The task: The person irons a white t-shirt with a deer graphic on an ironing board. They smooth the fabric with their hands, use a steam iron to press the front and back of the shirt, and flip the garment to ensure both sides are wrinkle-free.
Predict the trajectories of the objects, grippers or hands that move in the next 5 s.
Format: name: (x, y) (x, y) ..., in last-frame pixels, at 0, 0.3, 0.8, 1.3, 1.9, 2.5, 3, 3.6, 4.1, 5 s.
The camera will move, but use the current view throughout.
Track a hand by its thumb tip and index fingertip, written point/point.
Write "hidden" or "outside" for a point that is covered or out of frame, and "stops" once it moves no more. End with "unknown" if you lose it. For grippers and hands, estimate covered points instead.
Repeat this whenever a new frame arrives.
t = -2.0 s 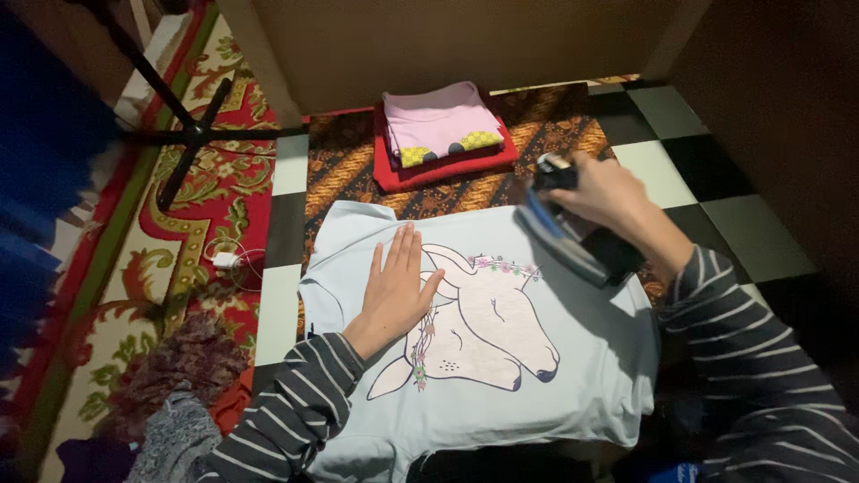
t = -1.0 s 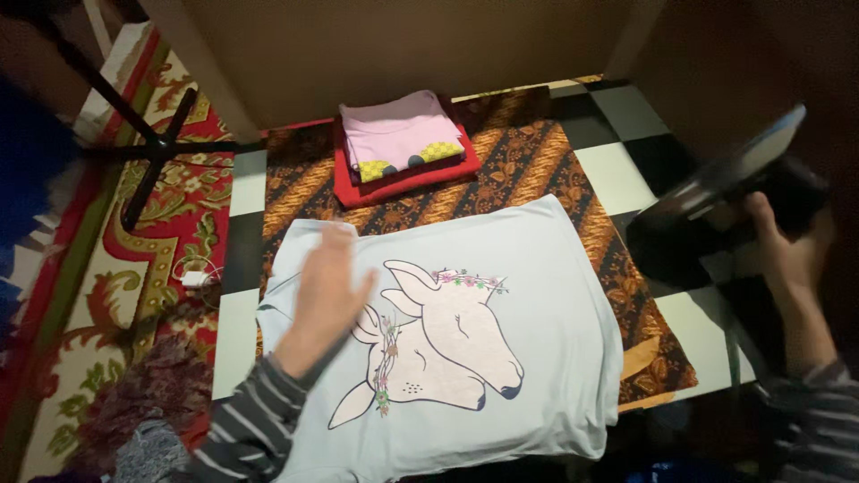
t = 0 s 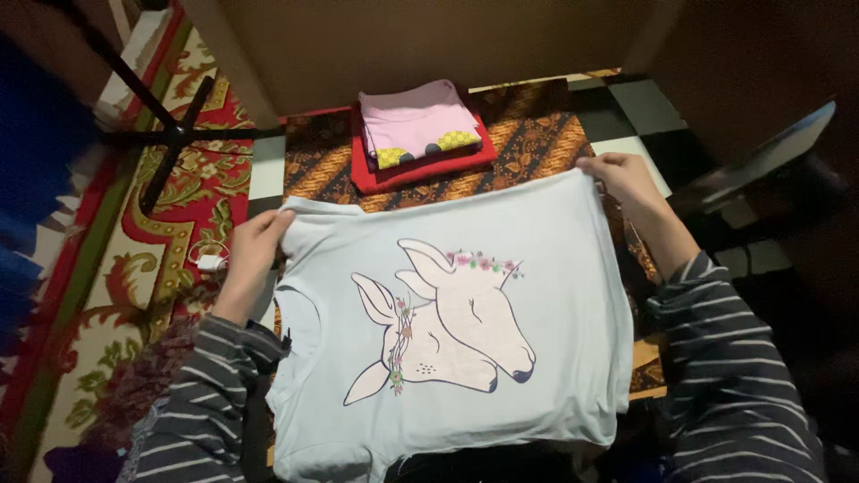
white t-shirt with deer graphic: (450, 326) (446, 315) (423, 205) (432, 86) (464, 254) (460, 263) (448, 252) stops
black and silver iron: (765, 181) (765, 181) (765, 181) (765, 181) (765, 181) (765, 181) (765, 181) (616, 287) (577, 301) (452, 308)
left hand: (290, 215)/(298, 220) (240, 206)/(256, 202) (130, 120)/(156, 109) (211, 233)/(220, 208) (303, 407)/(316, 388) (397, 421)/(378, 371) (432, 422)/(410, 372) (413, 394)/(420, 358) (412, 393)/(417, 364) (347, 380)/(297, 358)
right hand: (579, 165)/(582, 178) (638, 143)/(626, 152) (703, 119)/(707, 96) (681, 296)/(680, 279) (667, 347)/(665, 325) (595, 364)/(596, 335) (783, 262)/(781, 268) (655, 318)/(654, 271) (570, 313)/(584, 286) (465, 319)/(482, 283)

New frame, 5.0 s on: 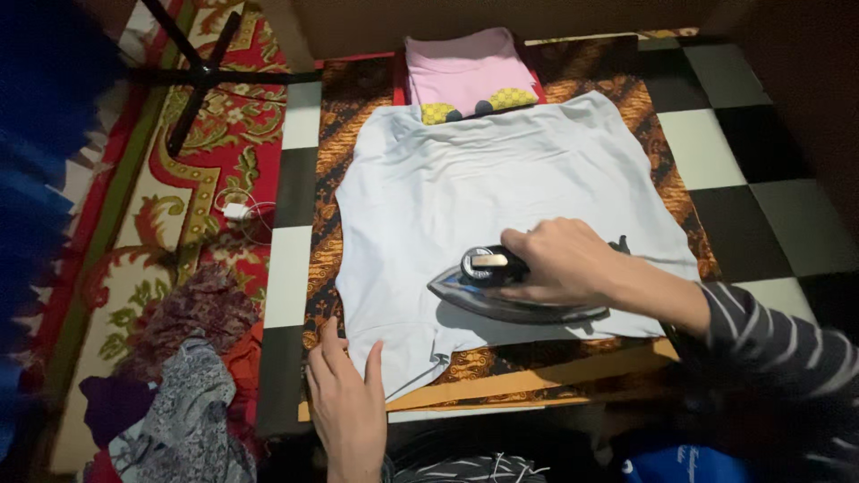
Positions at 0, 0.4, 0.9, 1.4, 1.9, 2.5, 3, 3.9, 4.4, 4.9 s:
black and silver iron: (521, 288) (586, 296) (612, 299) (442, 278) (415, 284) (425, 279) (585, 262) (582, 223) (596, 266) (547, 218)
left hand: (378, 346)/(329, 320) (458, 342)/(396, 300) (459, 346)/(399, 305) (349, 334)/(316, 309) (318, 287)/(287, 271) (312, 285)/(285, 269) (434, 313)/(381, 272) (432, 314)/(379, 275) (425, 326)/(361, 278) (426, 328)/(361, 279)
right hand: (504, 293)/(524, 256) (579, 307)/(590, 277) (602, 317)/(614, 284) (423, 286)/(448, 246) (410, 302)/(427, 252) (411, 293)/(421, 246) (572, 259)/(577, 229) (558, 216)/(586, 185) (581, 271)/(580, 249) (524, 215)/(544, 183)

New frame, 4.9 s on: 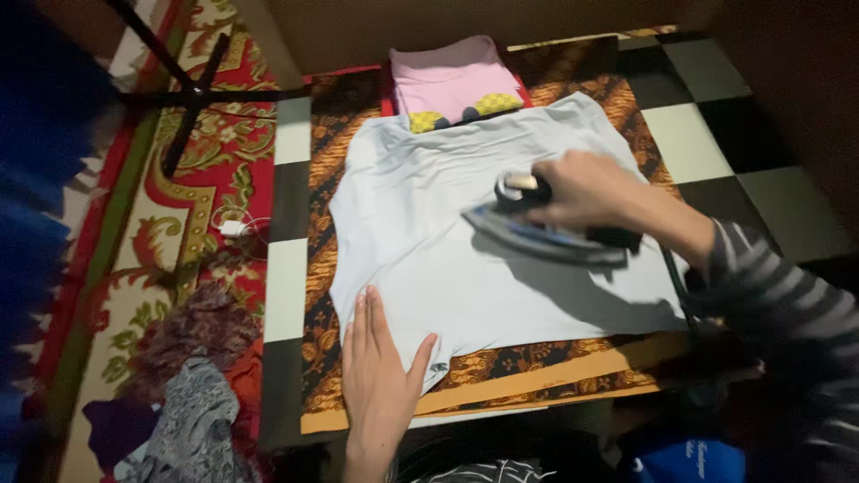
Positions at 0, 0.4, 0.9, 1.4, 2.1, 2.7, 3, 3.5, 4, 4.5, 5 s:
black and silver iron: (550, 225) (523, 254) (454, 213) (439, 235) (408, 260) (517, 287) (609, 217) (627, 231) (662, 224) (592, 206) (644, 193)
left hand: (433, 338)/(367, 290) (433, 333)/(365, 292) (428, 334)/(370, 291) (345, 244)/(323, 214) (337, 248)/(311, 220) (399, 244)/(389, 203) (453, 274)/(430, 225) stops
right hand: (527, 223)/(546, 191) (510, 271)/(505, 231) (420, 214)/(433, 177) (410, 241)/(418, 203) (389, 271)/(386, 231) (506, 294)/(511, 258) (587, 194)/(615, 171) (613, 232)/(610, 192) (641, 222)/(636, 186) (561, 188)/(583, 159) (619, 163)/(653, 156)

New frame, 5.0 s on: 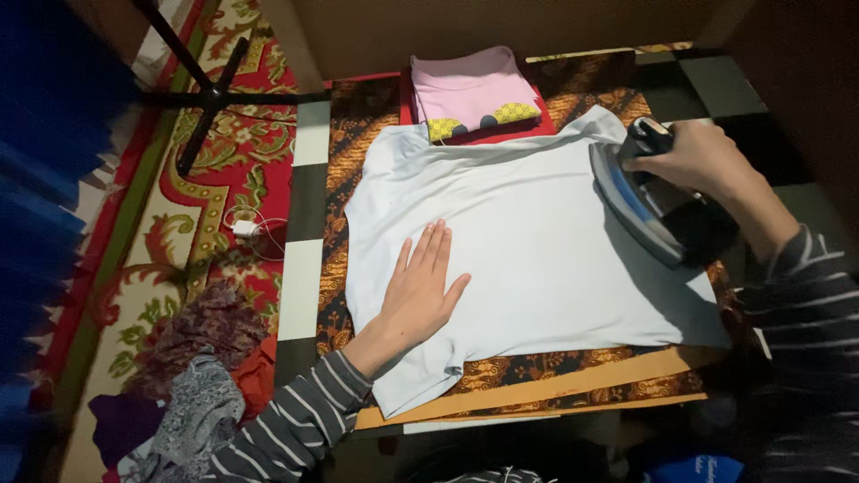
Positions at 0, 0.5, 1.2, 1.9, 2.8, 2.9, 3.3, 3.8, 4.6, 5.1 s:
white t-shirt with deer graphic: (517, 252) (517, 252) (517, 252) (517, 252) (528, 245) (529, 242) (519, 246) (529, 238) (521, 309) (513, 315)
black and silver iron: (658, 201) (625, 229) (831, 166) (851, 194) stops
left hand: (464, 278)/(444, 229) (466, 276)/(445, 229) (438, 293)/(414, 245) (369, 346)/(320, 324) (357, 318)/(322, 291) (351, 312)/(317, 282) (363, 332)/(332, 307) (339, 335)/(305, 299) (371, 185)/(337, 179) (375, 169)/(360, 150)
right hand: (631, 171)/(664, 165) (595, 211)/(613, 190) (851, 191)/(836, 191) (764, 338)/(788, 354) (737, 315)/(755, 310) (740, 320)/(756, 316) (685, 313)/(716, 328) (758, 309)/(755, 317) (656, 191)/(660, 182) (608, 161)/(638, 169)

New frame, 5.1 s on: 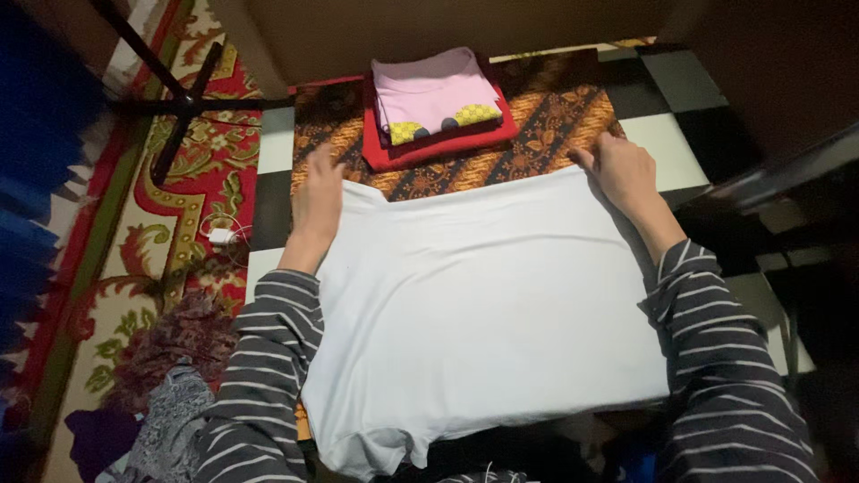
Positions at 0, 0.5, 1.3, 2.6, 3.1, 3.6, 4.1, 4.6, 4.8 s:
black and silver iron: (789, 181) (789, 181) (789, 181) (623, 240) (521, 229) (450, 230) (402, 232) (412, 252) (478, 254)
left hand: (340, 171)/(325, 153) (415, 241)/(407, 198) (414, 250)/(387, 198) (374, 230)/(359, 192) (357, 216)/(335, 183) (325, 196)/(304, 178) (328, 196)/(311, 182) (330, 206)/(315, 175) (392, 238)/(382, 196)
right hand: (571, 155)/(601, 163) (510, 239)/(503, 199) (590, 159)/(614, 165) (649, 264)/(662, 222) (475, 212)/(526, 196) (419, 237)/(446, 202) (363, 233)/(413, 206) (377, 262)/(419, 221) (450, 256)/(487, 222)

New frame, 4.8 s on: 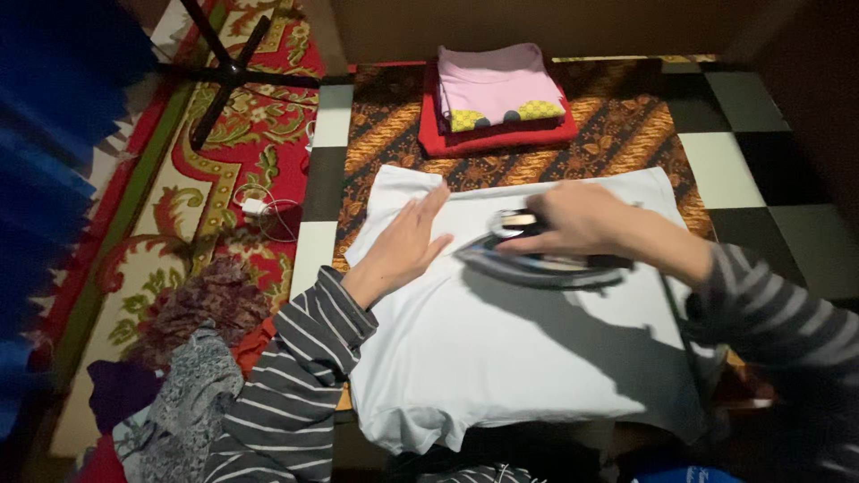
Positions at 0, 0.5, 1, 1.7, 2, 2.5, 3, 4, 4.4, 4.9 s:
black and silver iron: (544, 255) (654, 236) (596, 224) (521, 210) (589, 201) (605, 219) (459, 211) (481, 210) (528, 218) (647, 216)
left hand: (444, 229)/(440, 185) (449, 239)/(441, 189) (445, 231)/(417, 178) (412, 208)/(376, 174) (410, 209)/(374, 174) (409, 207)/(376, 174) (366, 183)/(337, 165) (369, 184)/(340, 170) (402, 197)/(361, 167) (370, 186)/(357, 150)
right hand: (507, 254)/(543, 224) (635, 216)/(669, 184) (561, 202)/(599, 197) (481, 211)/(511, 171) (559, 191)/(587, 152) (576, 213)/(598, 189) (403, 190)/(457, 178) (428, 195)/(469, 170) (487, 215)/(518, 175) (608, 181)/(664, 187)

